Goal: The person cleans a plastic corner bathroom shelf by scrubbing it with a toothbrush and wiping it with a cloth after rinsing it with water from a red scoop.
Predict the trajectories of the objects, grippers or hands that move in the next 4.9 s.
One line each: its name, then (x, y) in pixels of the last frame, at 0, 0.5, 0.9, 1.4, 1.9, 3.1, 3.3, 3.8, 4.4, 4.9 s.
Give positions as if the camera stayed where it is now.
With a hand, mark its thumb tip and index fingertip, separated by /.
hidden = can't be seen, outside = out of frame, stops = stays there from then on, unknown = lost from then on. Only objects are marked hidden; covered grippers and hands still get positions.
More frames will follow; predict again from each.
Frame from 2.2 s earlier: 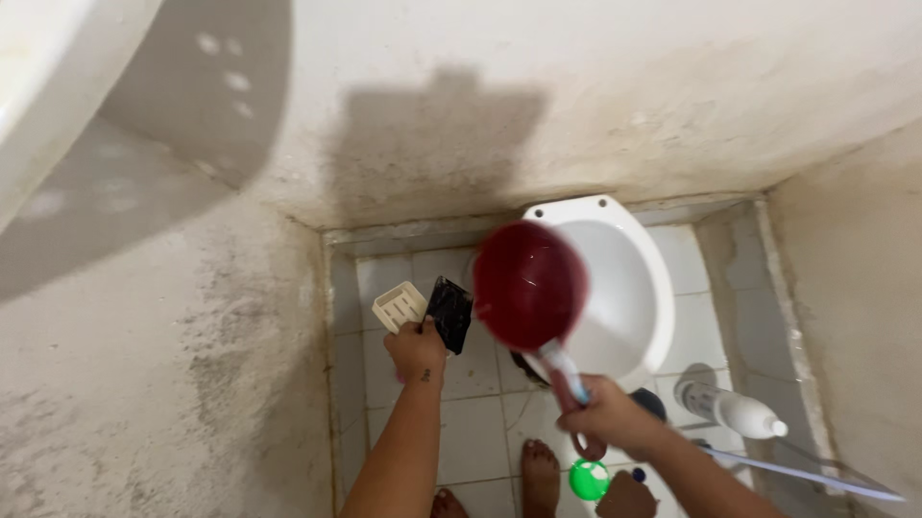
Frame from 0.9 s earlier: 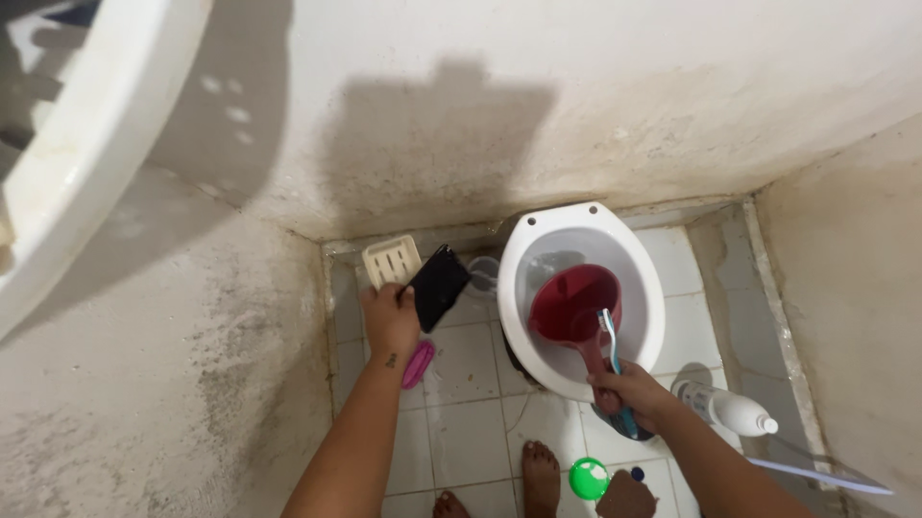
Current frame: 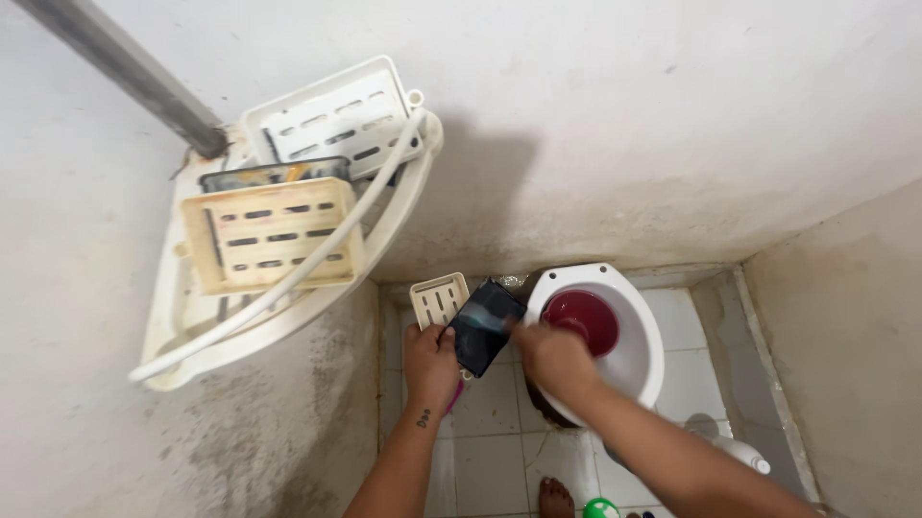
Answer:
blue and white toothbrush: (493, 321) (547, 290) (538, 287) (529, 309) (525, 310) (549, 315) (542, 284) (555, 307) (558, 308) (590, 288)
cream slotted soap dish: (439, 302) (426, 294) (434, 330) (460, 322) (476, 334) (463, 333) (466, 326) (450, 321) (495, 389) (529, 384)
black plastic tray: (486, 328) (476, 312) (543, 286) (503, 319) (480, 386) hidden hidden hidden (450, 375) (498, 392)
left hand: (448, 331)/(450, 332) (444, 323)/(440, 330) (410, 339)/(368, 292) (436, 325)/(439, 303) (471, 355)/(474, 347) (408, 316)/(416, 314) (410, 311)/(419, 317) (408, 335)/(414, 319) (447, 348)/(503, 345) (496, 372)/(503, 306)
right hand: (529, 336)/(514, 313) (537, 320)/(537, 314) (569, 296)/(574, 287) (501, 305)/(494, 321) (490, 327)/(482, 325) (501, 336)/(517, 335) (503, 320)/(510, 315) (514, 305)/(515, 323) (512, 318)/(494, 310) (532, 314)/(511, 284)

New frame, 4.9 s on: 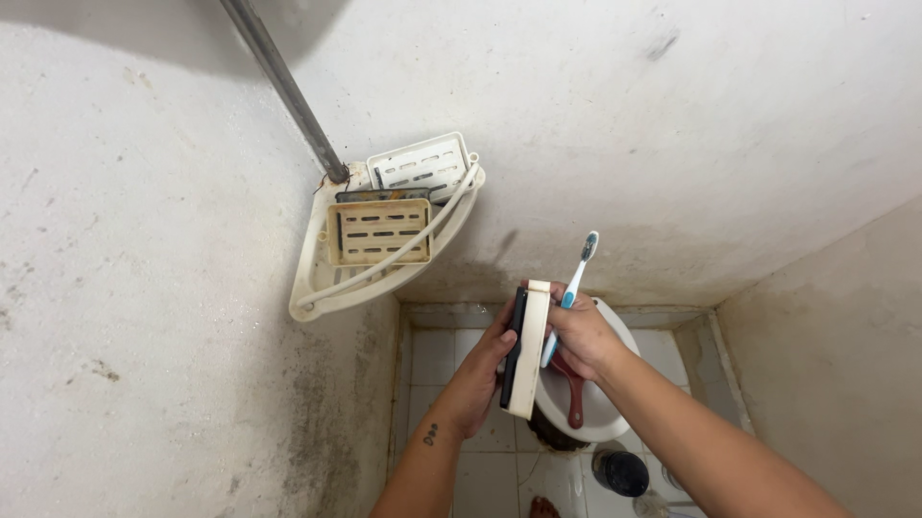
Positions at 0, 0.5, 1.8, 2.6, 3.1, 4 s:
blue and white toothbrush: (571, 294) (591, 256) (564, 278) (577, 322) (559, 305) (566, 323)
cream slotted soap dish: (530, 350) (571, 337) (533, 336) (515, 356) (526, 347) (523, 345)
black plastic tray: (511, 348) (499, 337) (499, 331) (548, 338) (546, 340) (541, 348)
left hand: (512, 328)/(516, 300) (475, 330)/(515, 315) (538, 368)/(534, 335) (493, 320)/(475, 296) (525, 313)/(500, 288) (524, 321)/(526, 298)
right hand: (534, 308)/(520, 290) (555, 284)/(540, 292) (546, 288)/(544, 286) (548, 335)/(529, 331) (542, 312)/(519, 324) (532, 331)/(524, 285)

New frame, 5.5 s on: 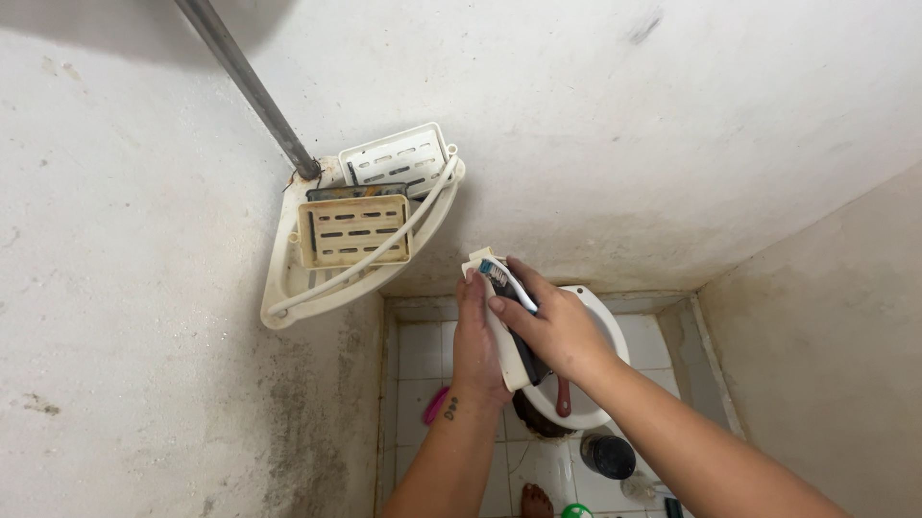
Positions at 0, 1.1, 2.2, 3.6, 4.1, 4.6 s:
blue and white toothbrush: (519, 292) (551, 289) (578, 285) (562, 393) (571, 391) (575, 397)
cream slotted soap dish: (498, 328) (506, 329) (505, 327) (476, 320) stops
black plastic tray: (524, 342) (526, 325) (543, 328) (517, 310) stops
left hand: (466, 276)/(489, 262) (481, 284)/(491, 275) (484, 283)/(482, 271) (479, 272)/(468, 275) (483, 274)/(463, 277) (478, 266)/(455, 275)
right hand: (492, 301)/(512, 254) (522, 304)/(522, 281) (540, 304)/(522, 293) (557, 373)/(534, 353) stops

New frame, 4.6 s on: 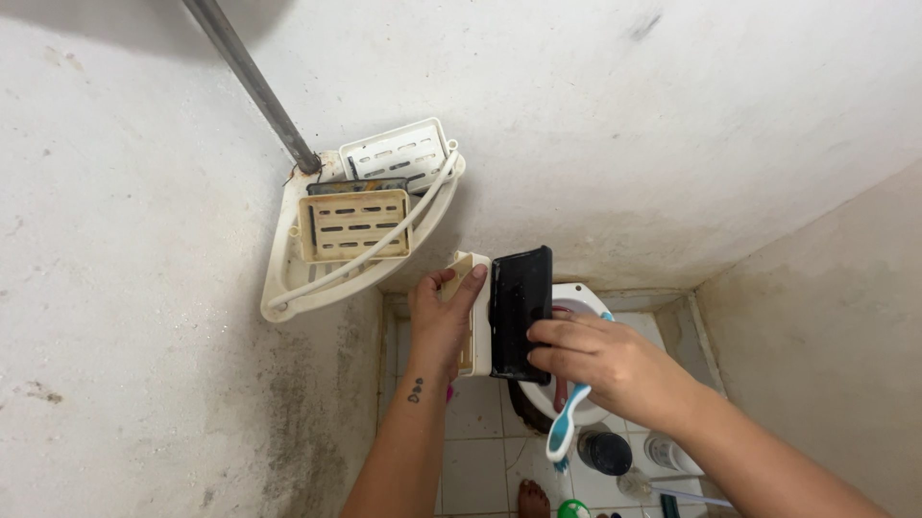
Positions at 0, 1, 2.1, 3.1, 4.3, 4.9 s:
blue and white toothbrush: (575, 399) (584, 395) (556, 400) (569, 325) (548, 346) (549, 311)
cream slotted soap dish: (473, 315) (471, 318) (480, 322) (466, 308) (459, 287) (471, 299)
black plastic tray: (520, 314) (524, 309) (515, 315) (524, 315) (519, 309) (520, 291)
left hand: (480, 266)/(455, 276) (475, 276)/(460, 274) (487, 280)/(461, 276) (498, 318)/(430, 257) (502, 321)/(431, 251) (506, 289)/(438, 242)
right hand: (560, 376)/(536, 357) (567, 375)/(544, 352) (547, 380)/(521, 363) (554, 330)/(556, 313) (536, 328)/(537, 312) (524, 307)/(531, 302)

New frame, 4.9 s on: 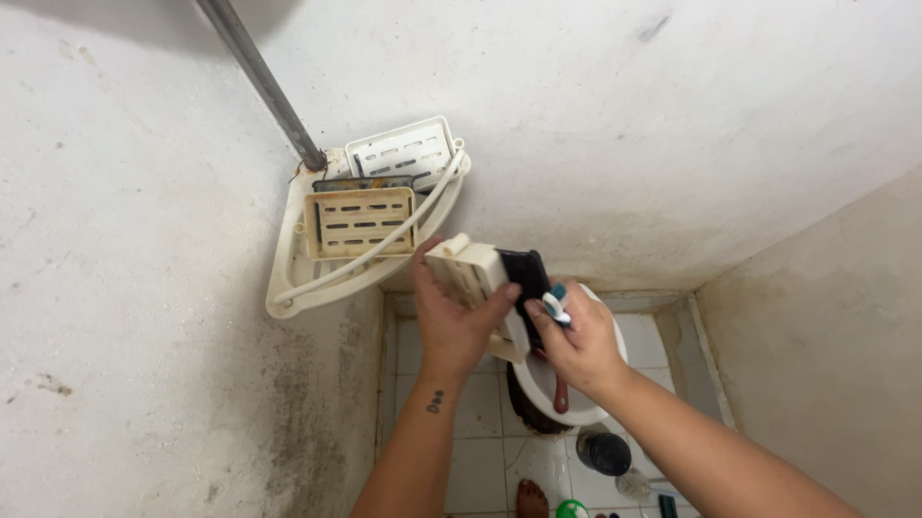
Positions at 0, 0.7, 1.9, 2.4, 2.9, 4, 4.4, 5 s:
blue and white toothbrush: (556, 308) (551, 297) (341, 152) (410, 69) (435, 120) (600, 182) (641, 355) (532, 434)
cream slotted soap dish: (478, 295) (499, 313) (172, 193) (187, 256) (217, 299) (369, 319) (465, 339) (455, 343)
black plastic tray: (527, 288) (459, 319) hidden hidden hidden hidden hidden hidden
orange-stained slotted soap dish: (360, 223) (360, 223) (331, 211) (380, 145) (369, 164) (529, 159) (581, 327) (489, 411)
white slotted soap dish: (401, 151) (401, 151) (401, 151) (391, 174) (383, 194) (526, 184) (584, 304) (500, 392)
left hand: (514, 286)/(446, 237) (448, 266)/(483, 268) (135, 210)/(148, 193) (143, 283)/(182, 268) (177, 320)/(222, 302) (316, 315)/(348, 306) (427, 350)/(444, 348) (435, 368)/(440, 363)
right hand: (531, 304)/(538, 299) (516, 282)/(515, 258) (344, 191)/(356, 171) (396, 117)/(411, 110) (389, 135)/(400, 132) (568, 166)/(563, 163) (610, 333)/(608, 334) (512, 414)/(514, 417)

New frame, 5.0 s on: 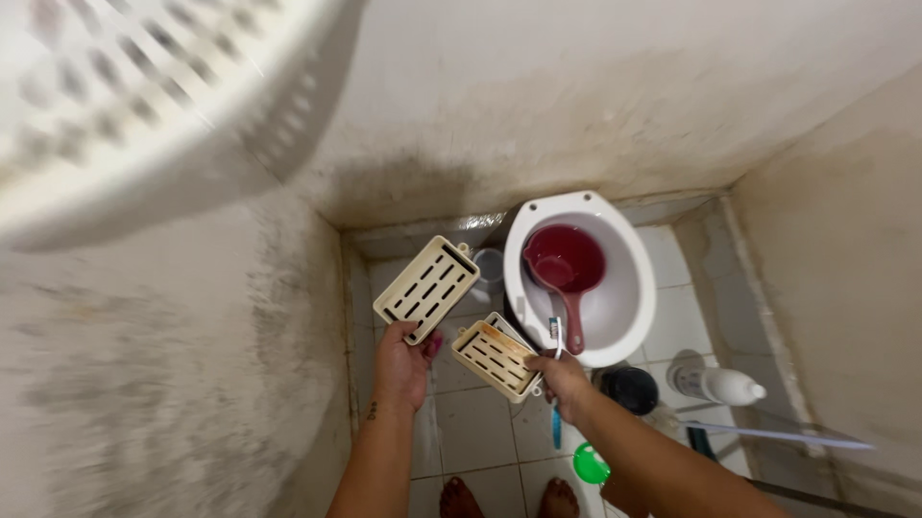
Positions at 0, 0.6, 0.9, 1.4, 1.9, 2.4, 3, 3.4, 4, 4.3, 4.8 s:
red water scoop: (565, 263) (565, 263) (565, 263) (565, 263) (565, 263) (565, 263) (565, 263) (565, 263) (568, 261) (577, 271) (676, 372)
blue and white toothbrush: (556, 381) (517, 373) (515, 367) (505, 351) (492, 334) (561, 200) (548, 208) (533, 220) (544, 236) stops
cream slotted soap dish: (426, 289) (464, 311) stops
orange-stained slotted soap dish: (497, 360) (483, 354) (481, 351) (486, 349) (487, 341) (495, 217) (528, 220) (529, 238) stops
white slotted soap dish: (509, 334) (492, 339) (489, 335) (496, 326) (496, 326) (496, 326) (496, 326) (496, 326) (496, 326) (496, 326) hidden
pink scrub brush: (431, 354) (431, 354) (431, 354) (431, 354) (431, 354) (431, 354) (431, 354) (431, 354) (441, 347) (449, 353) (610, 344)
left hand: (412, 322)/(420, 313) (448, 321)/(442, 318) (445, 316)/(443, 320) (450, 339)/(440, 333) (467, 336)/(462, 334) (464, 200)/(458, 191) (505, 202)/(508, 211) (495, 216)/(493, 214) (428, 364)/(424, 362) (442, 360)/(430, 363) (579, 356)/(572, 345)
right hand: (527, 360)/(530, 362) (500, 356)/(504, 360) (498, 352)/(503, 350) (503, 354)/(495, 347) (495, 343)/(492, 335) (569, 210)/(564, 201) (534, 211)/(528, 191) (540, 214)/(543, 205) (573, 306)/(584, 282) (600, 318)/(610, 294) (690, 451)/(692, 436)

